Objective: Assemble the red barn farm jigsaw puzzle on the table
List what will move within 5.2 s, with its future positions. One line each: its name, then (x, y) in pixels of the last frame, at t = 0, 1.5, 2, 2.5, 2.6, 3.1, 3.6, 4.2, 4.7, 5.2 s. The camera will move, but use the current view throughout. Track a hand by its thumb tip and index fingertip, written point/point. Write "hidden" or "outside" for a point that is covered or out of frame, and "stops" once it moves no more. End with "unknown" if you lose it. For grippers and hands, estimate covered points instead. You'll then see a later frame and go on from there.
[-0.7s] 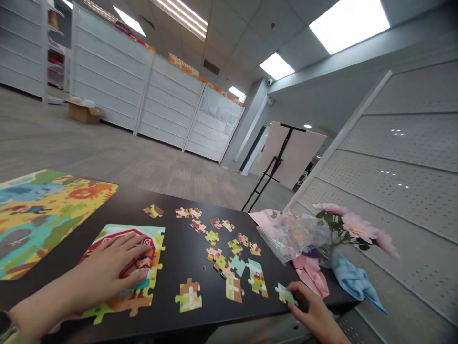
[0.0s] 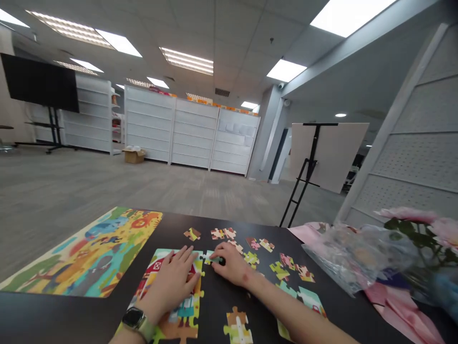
sky and red tractor puzzle section: (313, 303) (313, 303) (313, 303) (316, 305) (317, 301) (319, 291) (313, 290) (313, 290) (313, 290) (322, 301)
green pasture puzzle piece with sheep: (251, 258) (251, 258) (251, 258) (251, 258) (251, 258) (251, 258) (253, 261) (203, 270) (207, 270) (207, 270)
left hand: (197, 272)/(198, 255) (181, 276)/(190, 261) (193, 273)/(195, 259) (192, 274)/(195, 260) (191, 275)/(194, 261) (192, 273)/(195, 260) (194, 272)/(199, 259) (191, 272)/(199, 258) (187, 281)/(205, 274) (193, 285)/(201, 277)
right hand: (215, 263)/(209, 258) (332, 290)/(321, 285) unknown

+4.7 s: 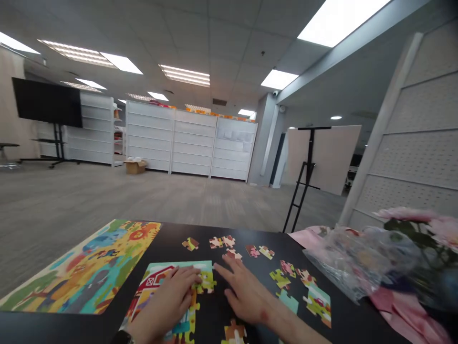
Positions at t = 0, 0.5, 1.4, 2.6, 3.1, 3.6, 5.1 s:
sky and red tractor puzzle section: (318, 303) (325, 310) (323, 305) (233, 278) (232, 293) (229, 296) hidden
green grass puzzle piece: (280, 278) (280, 278) (280, 278) (280, 278) (280, 278) (280, 278) (219, 280)
right hand: (233, 292)/(217, 267) (327, 331)/(315, 293) (330, 317)/(315, 299) (238, 294)/(227, 275) (230, 302)/(222, 292) (270, 239)/(259, 235) (228, 293)/(218, 284)

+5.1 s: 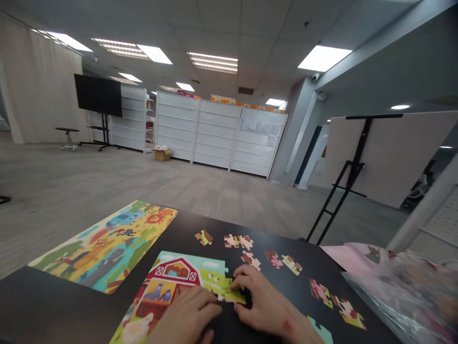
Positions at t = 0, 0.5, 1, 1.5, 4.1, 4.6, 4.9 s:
sky and red tractor puzzle section: hidden hidden (270, 306) (262, 293) (265, 307) stops
green grass puzzle piece: (233, 290) (238, 290) (240, 304) stops
plain teal sky puzzle piece: (321, 332) (321, 332) (321, 332) (321, 332) (321, 332) outside outside
left hand: (203, 325)/(220, 310) (217, 319)/(231, 294) (211, 304)/(223, 293) (207, 312)/(219, 292) (192, 294)/(198, 277) (210, 311)/(214, 290) outside
right hand: (242, 311)/(232, 295) (239, 310)/(231, 295) (281, 307)/(264, 280) (268, 308)/(251, 283) outside outside outside

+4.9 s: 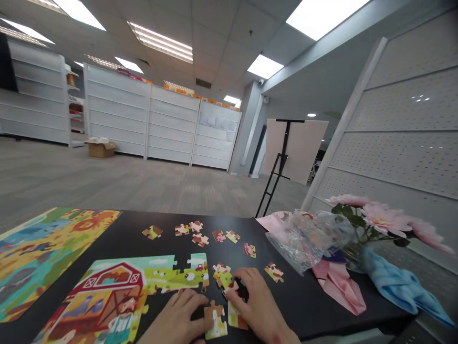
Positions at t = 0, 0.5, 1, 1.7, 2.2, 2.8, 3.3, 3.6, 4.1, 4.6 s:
brown and green fence-post puzzle piece: (215, 321) (215, 321) (215, 321) (215, 321) (215, 321) (209, 330) (178, 320) (152, 285) (155, 292) outside
brown and green fence edge puzzle piece: (237, 316) (237, 316) (237, 316) (237, 316) (237, 316) (246, 307) (223, 308) (223, 307) (221, 299) (221, 300)
plain teal sky puzzle piece: (248, 280) (250, 280) (241, 268) (179, 259) (178, 252) stops
green and brown cow puzzle section: (229, 284) (271, 274) stops
left hand: (196, 340)/(214, 325) (196, 335)/(208, 319) (177, 300)/(191, 285) (161, 286)/(177, 272) (161, 280)/(175, 264) outside/(219, 328) (166, 334)/(188, 301) (143, 293)/(161, 265) (145, 305)/(160, 288) outside/(189, 341)
right hand: (233, 290)/(231, 285) (267, 281)/(266, 278) (245, 266)/(243, 259) (183, 258)/(179, 257) (253, 280)/(244, 276) (252, 314)/(244, 302) (230, 319)/(218, 298) (229, 319)/(220, 292) (228, 311)/(219, 296) (226, 309)/(220, 298)

